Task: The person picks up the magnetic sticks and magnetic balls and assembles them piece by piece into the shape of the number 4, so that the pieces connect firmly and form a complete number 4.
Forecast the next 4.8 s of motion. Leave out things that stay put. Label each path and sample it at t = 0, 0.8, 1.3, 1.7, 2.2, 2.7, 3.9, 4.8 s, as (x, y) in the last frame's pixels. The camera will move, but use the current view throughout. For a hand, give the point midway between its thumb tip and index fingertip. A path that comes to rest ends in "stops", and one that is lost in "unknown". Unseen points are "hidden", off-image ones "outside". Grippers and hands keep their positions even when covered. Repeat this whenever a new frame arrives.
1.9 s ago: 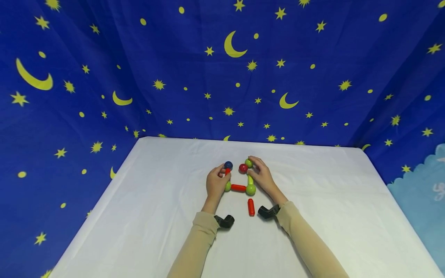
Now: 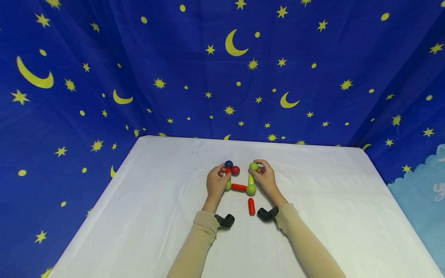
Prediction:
right hand: (251, 166) (250, 166) (250, 166) (251, 166) (251, 165) (257, 170) (248, 203) (248, 209)

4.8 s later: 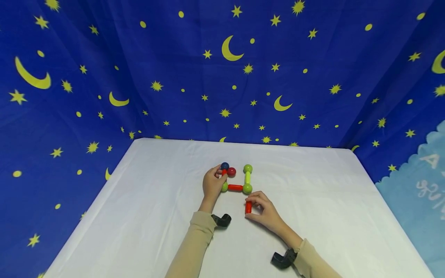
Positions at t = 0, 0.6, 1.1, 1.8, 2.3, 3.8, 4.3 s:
right hand: (244, 208) (243, 207) (243, 206) (244, 203) (244, 202) (237, 170) (231, 169)

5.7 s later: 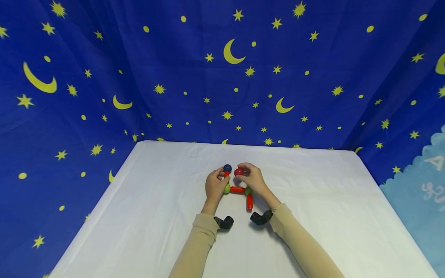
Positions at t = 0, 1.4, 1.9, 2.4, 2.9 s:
red magnetic ball: (239, 173) (250, 201) (252, 211) (251, 213) (250, 214)
right hand: (236, 171) (245, 200) (246, 211) (246, 214) (245, 215)

